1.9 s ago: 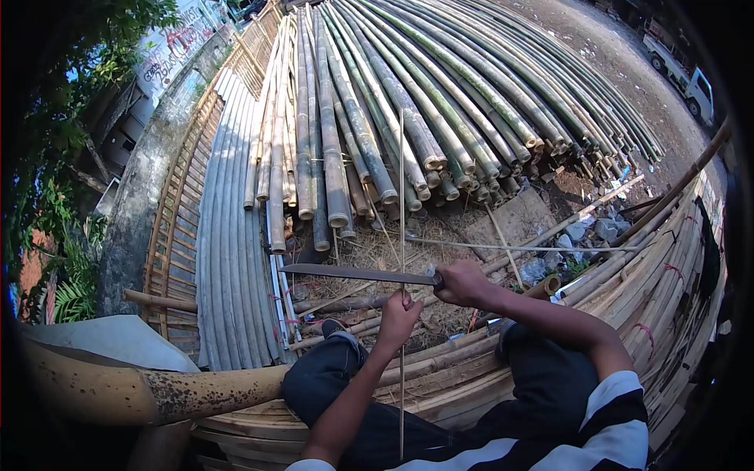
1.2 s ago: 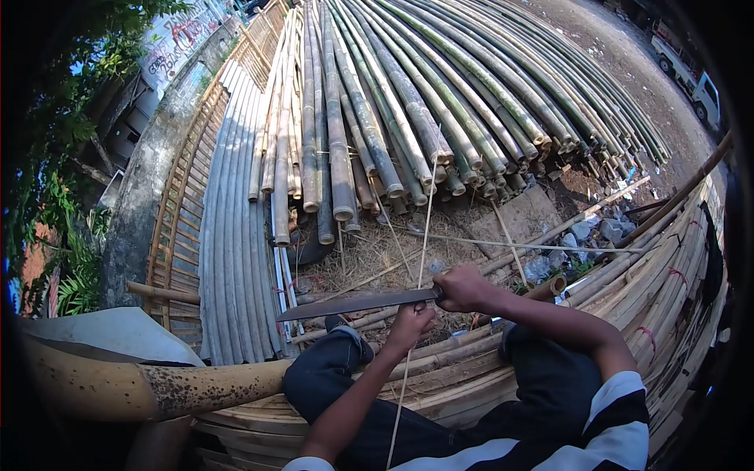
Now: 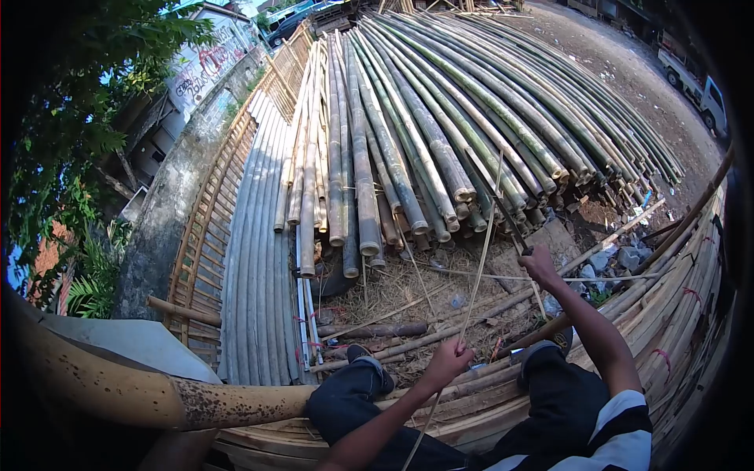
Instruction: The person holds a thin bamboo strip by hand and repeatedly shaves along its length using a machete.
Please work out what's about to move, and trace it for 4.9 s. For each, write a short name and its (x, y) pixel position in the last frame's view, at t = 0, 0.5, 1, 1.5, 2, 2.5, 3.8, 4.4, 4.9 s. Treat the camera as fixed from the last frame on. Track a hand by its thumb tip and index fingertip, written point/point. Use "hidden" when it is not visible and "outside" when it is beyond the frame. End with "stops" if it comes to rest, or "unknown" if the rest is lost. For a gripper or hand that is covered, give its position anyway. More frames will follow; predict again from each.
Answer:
thin bamboo strip: (467, 318) (436, 322) (444, 301) (438, 305) (451, 302) (466, 305) (452, 308) (462, 307) (461, 324)
machete with dark handle: (501, 208) (383, 315) (451, 239) (390, 303) (457, 228) (464, 224) (395, 328) (472, 234) (490, 226)
left hand: (473, 350)/(458, 353) (452, 344)/(436, 348) (461, 340)/(444, 343) (454, 343)/(437, 346) (465, 337)/(447, 341) (463, 330)/(461, 346) (445, 324)/(442, 347) (452, 324)/(450, 348) (451, 339)/(445, 361)
right hand: (520, 260)/(528, 264) (456, 323)/(461, 316) (490, 280)/(501, 278) (463, 315)/(468, 309) (488, 276)/(501, 274) (470, 289)/(474, 289) (467, 317)/(470, 309) (506, 283)/(514, 281) (508, 264)/(517, 266)

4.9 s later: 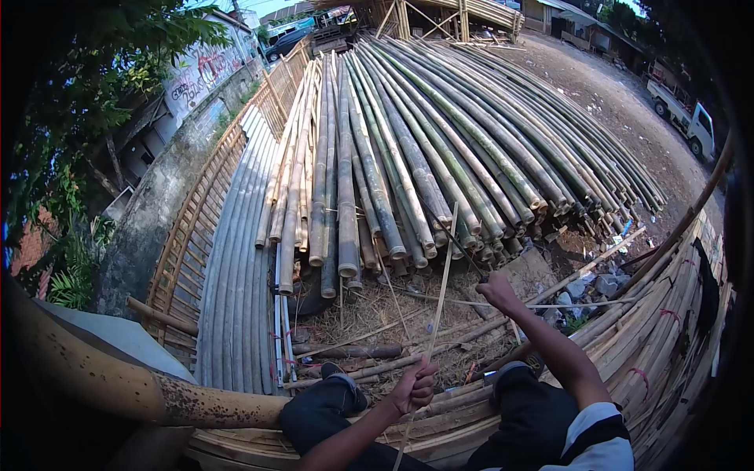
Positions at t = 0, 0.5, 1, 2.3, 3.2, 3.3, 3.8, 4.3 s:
thin bamboo strip: (432, 341) (442, 345) (429, 354) (429, 354) (417, 360) (417, 357) (415, 354) (438, 357)
machete with dark handle: (464, 252) (410, 286) (393, 317) (429, 291) (389, 324) (394, 327) (401, 312) (468, 262)
left hand: (423, 356)/(416, 376) (437, 351)/(446, 363) (424, 349)/(424, 362) (426, 346)/(425, 363) (417, 349)/(418, 365) (416, 351)/(419, 367) (419, 346)/(420, 362) (434, 356)/(433, 373)
right hand: (480, 288)/(489, 290) (456, 326)/(464, 322) (439, 355)/(447, 349) (461, 337)/(471, 337) (440, 357)/(447, 352) (441, 350)/(448, 345) (447, 345)/(456, 343) (483, 308)/(489, 316)

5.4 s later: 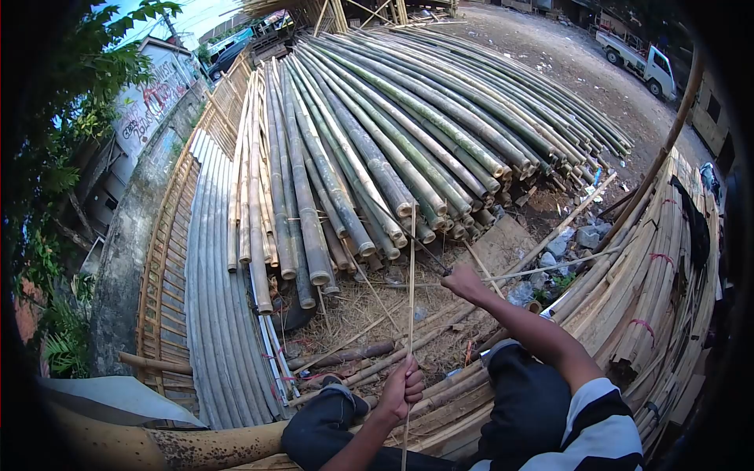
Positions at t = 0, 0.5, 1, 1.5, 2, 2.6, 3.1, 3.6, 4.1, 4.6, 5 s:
thin bamboo strip: (410, 344) (397, 343) (422, 333) (420, 354) (394, 367) (399, 352) (400, 349) (405, 348) (392, 349) stops
machete with dark handle: (426, 252) (346, 354) (467, 246) (436, 254) (404, 259) (350, 341) (371, 305) (425, 244) (355, 326) (355, 316) (357, 303)
left hand: (407, 356)/(409, 374) (393, 352)/(396, 368) (416, 343)/(417, 362) (417, 350)/(416, 369) (391, 334)/(398, 341) (394, 336)/(401, 351) (398, 339)/(403, 350) (401, 345)/(405, 358) (389, 346)/(395, 360) (389, 341)/(395, 355) (387, 340)/(392, 354)
right hand: (448, 281)/(455, 281) (412, 340)/(415, 333) (458, 272)/(464, 280) (429, 277)/(423, 281) (422, 306)/(432, 312) (414, 341)/(420, 332) (422, 325)/(433, 322) (447, 292)/(456, 298) (418, 329)/(425, 323) (420, 326)/(426, 322) (422, 313)/(427, 309)

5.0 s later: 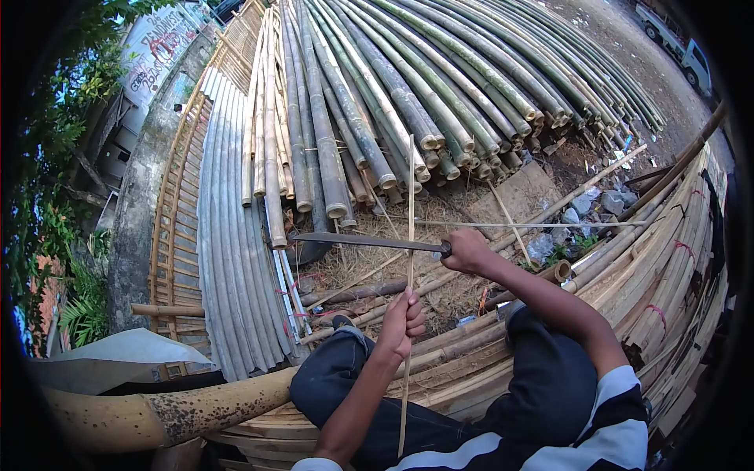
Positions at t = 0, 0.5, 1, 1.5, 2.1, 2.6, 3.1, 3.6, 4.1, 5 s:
thin bamboo strip: (409, 292) (406, 289) (405, 290) (411, 295) (420, 303) (415, 288) (425, 305) (432, 333) (402, 341) (421, 345)
machete with dark handle: (375, 241) (372, 238) (377, 223) (380, 227) (375, 267) (508, 170) (420, 137) (428, 194) (370, 259) (406, 218)
left hand: (406, 287)/(411, 303) (401, 285)/(406, 302) (400, 288)/(404, 304) (404, 289)/(408, 306) (414, 299)/(417, 318) (406, 290)/(409, 311) (417, 320)/(423, 341) (422, 325)/(438, 321) (395, 290)/(397, 270) (410, 293)/(411, 284)
right hand: (446, 258)/(451, 254) (441, 256)/(444, 252) (443, 254)/(450, 248) (445, 261)/(452, 253) (452, 269)/(456, 262) (497, 206)/(504, 211) (436, 200)/(441, 202) (441, 259)/(452, 264) (398, 316)/(411, 319) (426, 275)/(437, 279)

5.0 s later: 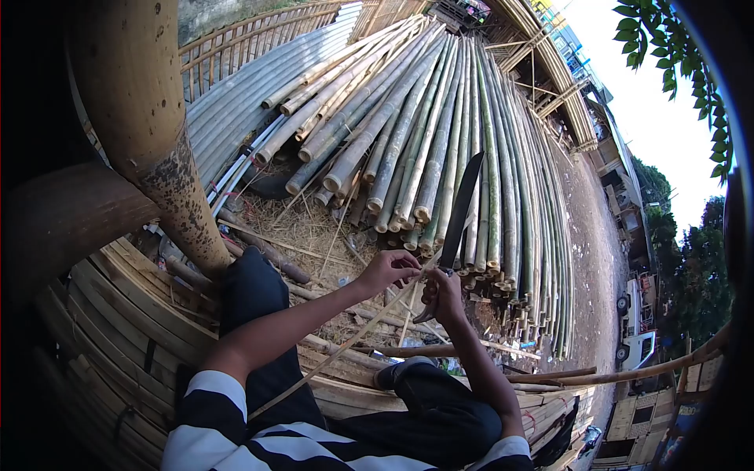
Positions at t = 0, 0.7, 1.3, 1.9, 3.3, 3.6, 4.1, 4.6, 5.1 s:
thin bamboo strip: (383, 312) (387, 313) (381, 339) (396, 320) (398, 321) (396, 334) (392, 332) (396, 320) (395, 342)
machete with dark handle: (455, 233) (461, 240) (493, 262) (364, 283) (367, 281) (445, 244) (448, 242) (392, 261) (490, 281)
left hand: (418, 271)/(417, 268) (392, 260)/(394, 249) (358, 359)/(363, 351) (383, 338)/(384, 343) (382, 342)/(384, 348) (376, 358)/(376, 366) (374, 353)/(376, 360) (382, 334)/(386, 342) (352, 382)/(352, 388)
right hand: (432, 270)/(433, 278) (438, 271)/(437, 277) (471, 280)/(466, 288) (421, 327)/(427, 321) (420, 327)/(426, 324) (453, 302)/(455, 305) (457, 299)/(459, 301) (426, 320)/(431, 318) (483, 308)/(484, 310)

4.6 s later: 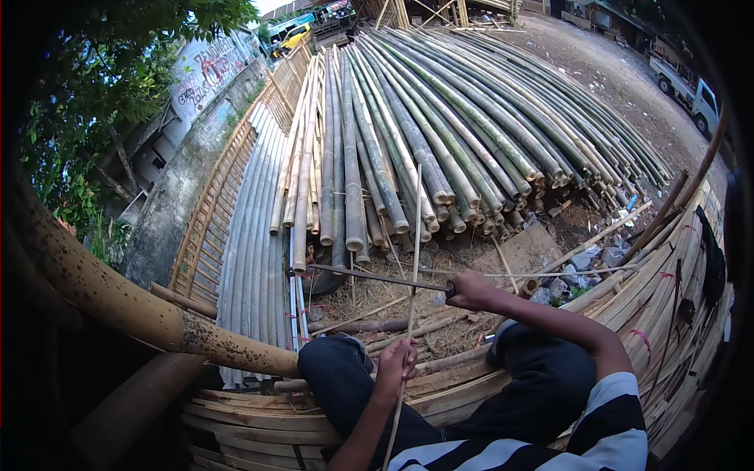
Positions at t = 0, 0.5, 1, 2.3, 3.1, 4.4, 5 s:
thin bamboo strip: (410, 320) (435, 334) (419, 326) (394, 315) (409, 324) stops
machete with dark handle: (384, 278) (502, 209) (471, 209) (346, 333) (366, 308) (350, 350) (355, 291)
left hand: (404, 339)/(416, 342) (417, 389)/(425, 393) (409, 327)/(425, 330) (398, 335)/(396, 345) (402, 337)/(409, 346) (404, 336)/(410, 345) (409, 347)/(415, 356)
right hand: (451, 298)/(458, 291) (517, 236)/(522, 236) (458, 236)/(455, 240) (422, 326)/(426, 317) (442, 316)/(446, 309) (430, 329)/(432, 321) (430, 296)/(434, 289)

